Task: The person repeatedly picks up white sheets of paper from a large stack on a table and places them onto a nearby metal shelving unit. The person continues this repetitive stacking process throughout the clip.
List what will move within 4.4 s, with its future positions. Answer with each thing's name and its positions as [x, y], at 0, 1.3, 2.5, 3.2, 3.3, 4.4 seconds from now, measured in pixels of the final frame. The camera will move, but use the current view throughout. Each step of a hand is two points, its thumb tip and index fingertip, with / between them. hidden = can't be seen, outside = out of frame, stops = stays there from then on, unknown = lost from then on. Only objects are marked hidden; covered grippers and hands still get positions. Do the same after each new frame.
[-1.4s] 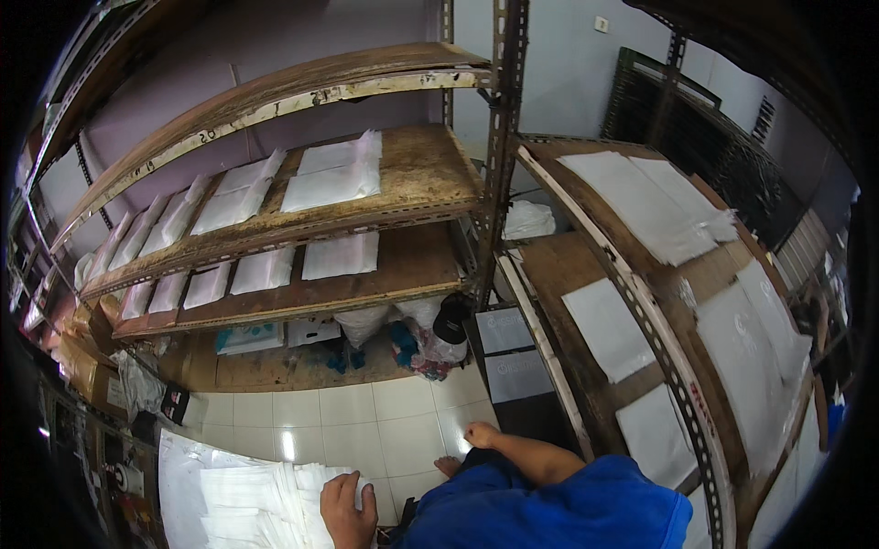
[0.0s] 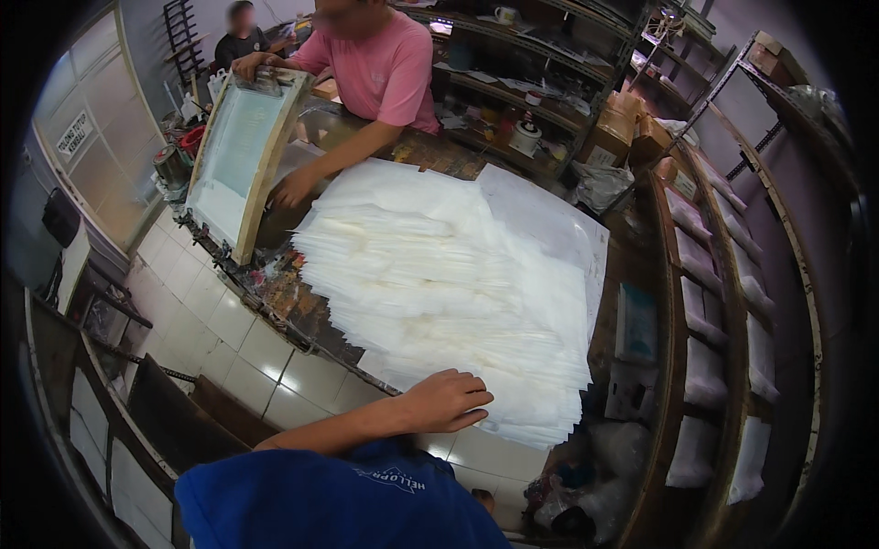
white printed plastic sheet: hidden [400, 187] [578, 357] hidden hidden hidden
left hand: [482, 414]/[485, 401] [441, 276]/[446, 262] [544, 371]/[552, 368] [627, 545]/outside [632, 548]/outside outside
right hand: [477, 488]/[476, 490] [484, 470]/[481, 473] [583, 429]/[600, 419] unknown

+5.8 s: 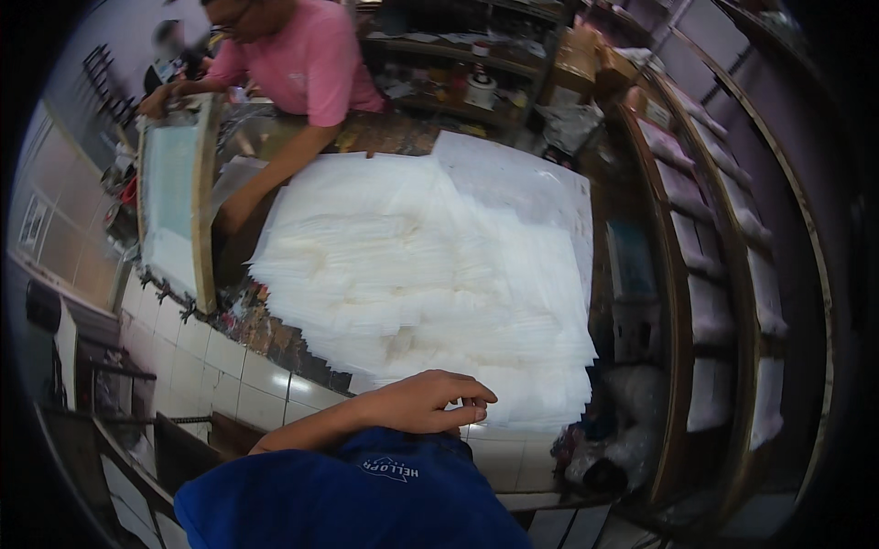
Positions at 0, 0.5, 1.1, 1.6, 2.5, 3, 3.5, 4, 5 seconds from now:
white printed plastic sheet: hidden [328, 199] [493, 188] [496, 184] [563, 405] [557, 404] [560, 399] [591, 424] [626, 433]
left hand: [481, 413]/[491, 402] [494, 386]/[506, 366] [527, 224]/[518, 216] [513, 216]/[514, 214] [541, 396]/[559, 407] [540, 346]/[570, 358] [518, 330]/[551, 344] [471, 342]/[482, 339] [418, 318]/[430, 305]
right hand: [494, 483]/[491, 483] [553, 457]/[550, 458] [510, 476]/[504, 478] [498, 503]/[492, 506] [599, 453]/[600, 449] [572, 474]/[570, 472] [580, 466]/[578, 466] [629, 467]/[628, 462] [651, 475]/[654, 465]

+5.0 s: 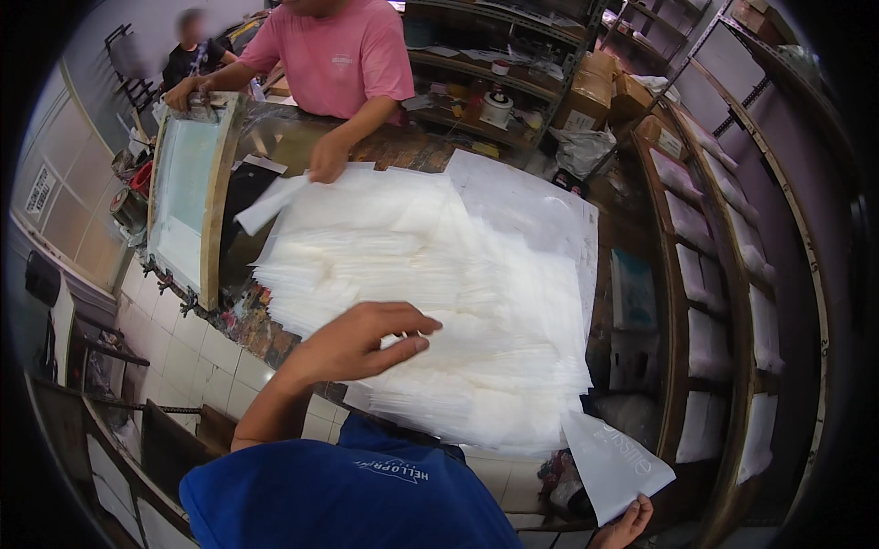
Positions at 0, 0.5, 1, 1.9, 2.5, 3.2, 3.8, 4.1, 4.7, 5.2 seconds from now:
white printed plastic sheet: [614, 464] [604, 473] [582, 486] hidden hidden hidden hidden hidden hidden hidden
white printed plastic sheet: [275, 202] [405, 244] [495, 327] [642, 459] outside hidden hidden hidden hidden hidden
white printed plastic sheet: hidden hidden hidden hidden hidden hidden hidden hidden [375, 236] [393, 209]
left hand: [422, 343]/[435, 330] [484, 262]/[480, 246] [467, 260]/[476, 252] [614, 465]/[625, 464] outside unknown
right hand: [634, 506]/[639, 497] [629, 513]/[629, 508] [606, 531]/[609, 523] unknown

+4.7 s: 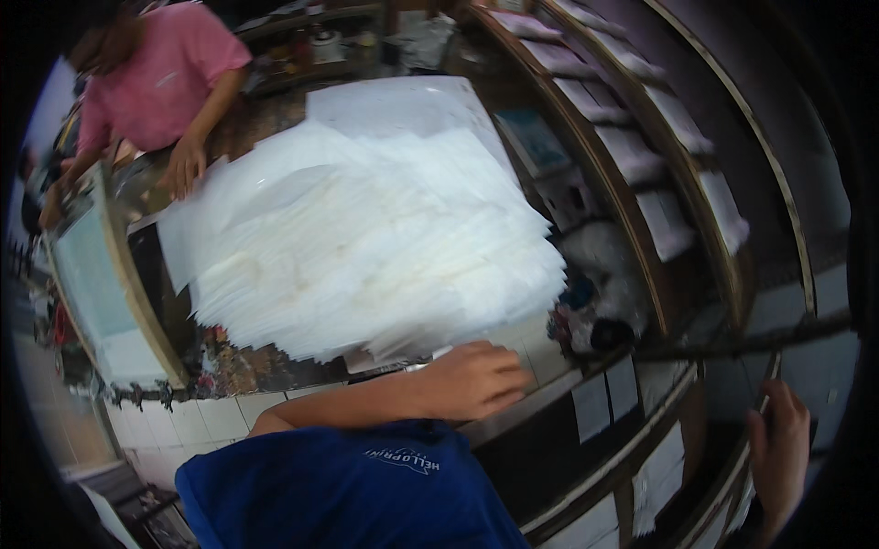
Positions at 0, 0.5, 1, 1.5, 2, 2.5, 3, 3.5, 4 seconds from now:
white printed plastic sheet: [282, 192] [282, 175] [422, 152] [653, 479] outside outside stops
white printed plastic sheet: hidden hidden hidden hidden hidden hidden hidden [137, 241] [265, 184]
left hand: [513, 394]/[523, 377] [323, 170]/[318, 160] [402, 188]/[397, 186] [575, 417]/[600, 405] [567, 444]/[581, 443] [559, 437]/[571, 435] [543, 428]/[551, 416] [394, 290]/[393, 273] [346, 173]/[331, 164]
right hand: [758, 429]/[768, 394] [618, 327]/[622, 300] [532, 307]/[548, 252] [697, 513]/[704, 489] unknown

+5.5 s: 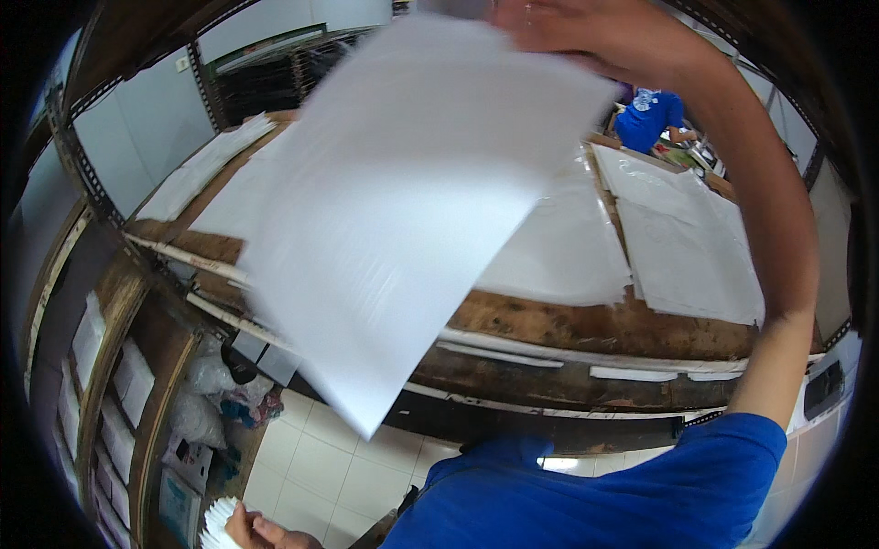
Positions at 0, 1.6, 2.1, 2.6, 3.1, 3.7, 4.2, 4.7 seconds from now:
white printed plastic sheet: [412, 206] hidden hidden hidden hidden hidden [696, 280] hidden
white printed plastic sheet: hidden hidden hidden hidden outside outside [288, 521] [668, 214]
left hand: [254, 520]/[237, 507] [365, 546]/[351, 548] outside outside outside outside outside [363, 493]/[355, 482]
right hand: [514, 54]/[507, 25] [157, 323]/[126, 298] unknown

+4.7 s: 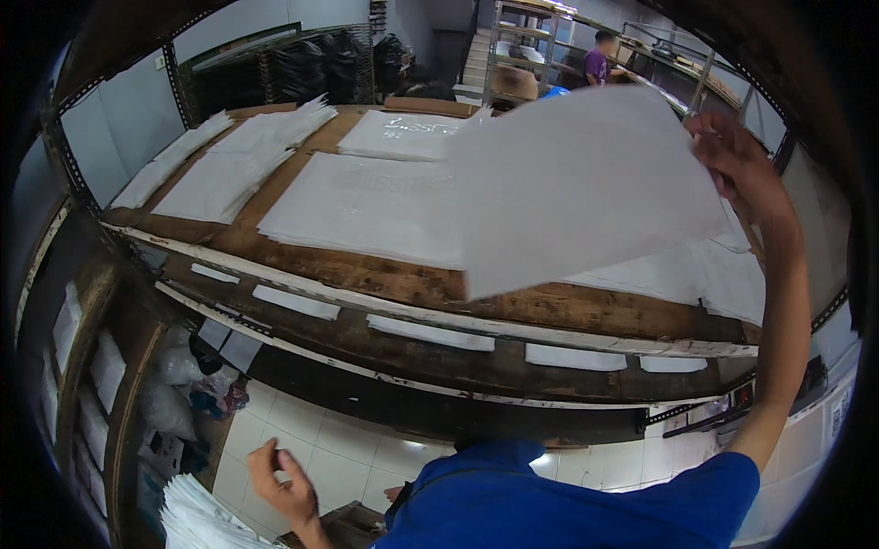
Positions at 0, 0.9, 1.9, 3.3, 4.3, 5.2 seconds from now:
white printed plastic sheet: [584, 185] [577, 254] stops
white printed plastic sheet: hidden hidden hidden hidden [526, 483] [678, 208]
left hand: [281, 456]/[274, 444] [324, 472]/[320, 464] outside outside outside [450, 440]/[445, 439]
right hand: [694, 146]/[686, 127] [705, 251]/[702, 237] [384, 425]/[387, 420] [371, 424]/[375, 420] [277, 281]/[256, 256] [729, 223]/[729, 224]

